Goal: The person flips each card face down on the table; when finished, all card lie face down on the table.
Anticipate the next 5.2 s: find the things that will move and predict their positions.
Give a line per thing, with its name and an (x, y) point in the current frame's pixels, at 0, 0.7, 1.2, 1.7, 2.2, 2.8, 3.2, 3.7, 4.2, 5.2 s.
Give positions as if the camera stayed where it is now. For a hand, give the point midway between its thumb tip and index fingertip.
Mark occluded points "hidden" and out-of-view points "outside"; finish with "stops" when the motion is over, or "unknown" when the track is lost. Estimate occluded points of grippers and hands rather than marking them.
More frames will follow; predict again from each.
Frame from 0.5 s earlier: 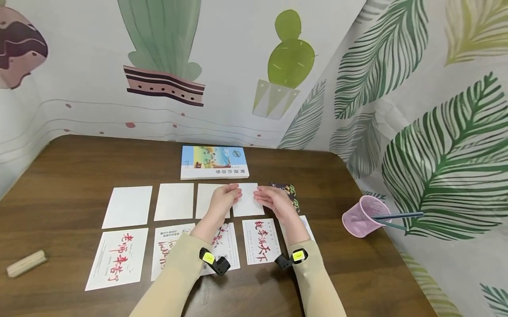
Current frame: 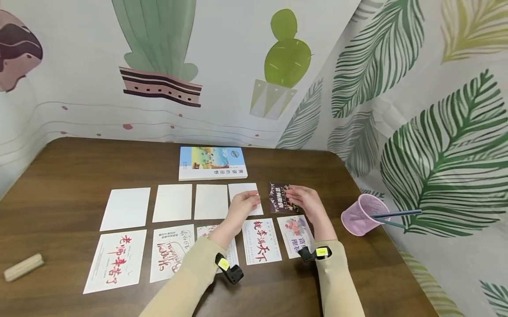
dark floral card with white back: (283, 198) (283, 198) (283, 198) (283, 197) (284, 196) (284, 196) (286, 195) (288, 191) (288, 186) (285, 183)
left hand: (259, 196) (268, 193) (268, 194) (268, 195) (268, 195) (268, 195) (274, 192) (287, 183) (289, 179) (284, 177)
right hand: (294, 188) (305, 192) (304, 192) (303, 192) (301, 190) (295, 192) (296, 191) (296, 187) (300, 181) (299, 177)

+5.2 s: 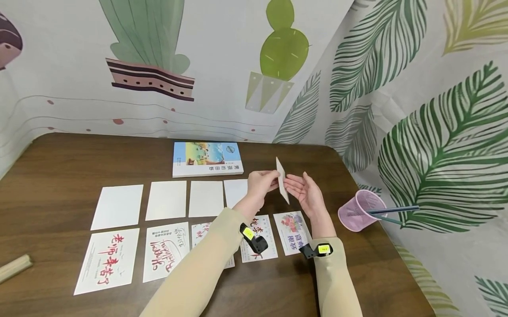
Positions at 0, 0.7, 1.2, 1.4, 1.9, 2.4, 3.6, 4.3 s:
dark floral card with white back: (282, 180) (275, 190) stops
left hand: (280, 174) (266, 188) (261, 185) (260, 185) (260, 185) (209, 189) (75, 227) (88, 227)
right hand: (295, 174) (288, 183) (287, 185) (287, 185) (285, 183) (241, 188) (139, 232) (142, 229)

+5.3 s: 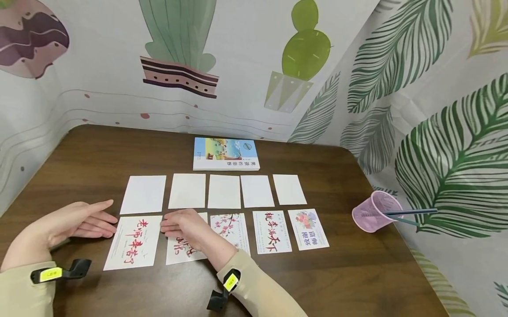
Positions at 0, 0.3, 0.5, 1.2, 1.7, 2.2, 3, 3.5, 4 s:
large white card with red calligraphy: (134, 241) (135, 241) (135, 239) (133, 239) (134, 233) (133, 230) (133, 223) (127, 226) (129, 235)
left hand: (113, 215) (114, 216) (114, 216) (114, 215) (125, 206) (136, 202) (133, 202) unknown
right hand: (164, 219) (164, 218) (163, 217) (149, 224) (153, 217) (147, 212) (143, 207) (142, 212) (141, 222)

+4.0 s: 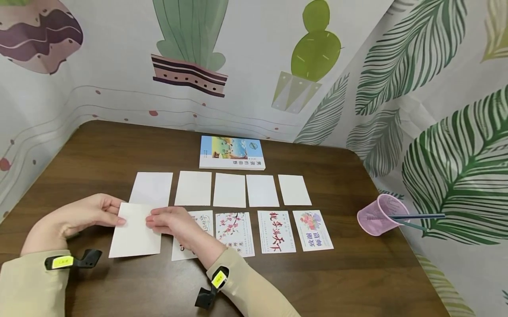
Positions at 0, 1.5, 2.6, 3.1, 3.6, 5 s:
left hand: (128, 222) (126, 199) (171, 209) (175, 208) (175, 209) (187, 203)
right hand: (149, 217) (152, 217) (217, 207) (217, 208) (217, 206) (207, 206)

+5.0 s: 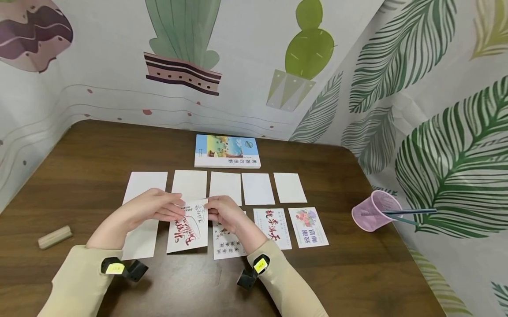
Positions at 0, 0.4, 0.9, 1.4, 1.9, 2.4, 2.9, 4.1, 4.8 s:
left hand: (183, 202) (189, 199) (187, 198) (184, 199) (179, 212) (176, 218) (174, 220) (172, 202) (204, 207)
right hand: (203, 205) (201, 197) (190, 196) (193, 198) (193, 204) (190, 209) (188, 213) (192, 209) (245, 205)

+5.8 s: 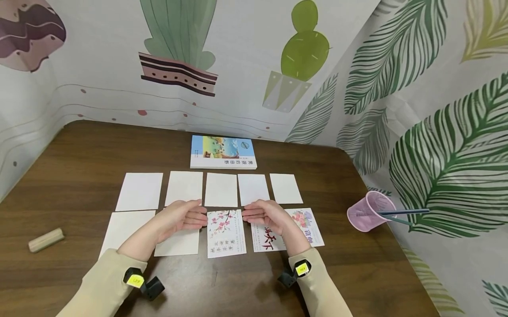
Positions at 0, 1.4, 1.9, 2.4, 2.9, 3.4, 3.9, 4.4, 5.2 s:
white card with plum blossoms: (226, 233) (227, 228) (226, 223) (226, 220) (223, 217) (222, 220) (222, 228) stops
left hand: (204, 208) (217, 201) (222, 199) (220, 197) (221, 195) (219, 207) (217, 218) (216, 219) (206, 209)
right hand: (248, 207) (240, 208) (238, 205) (230, 199) (226, 196) (225, 200) (223, 208) stops

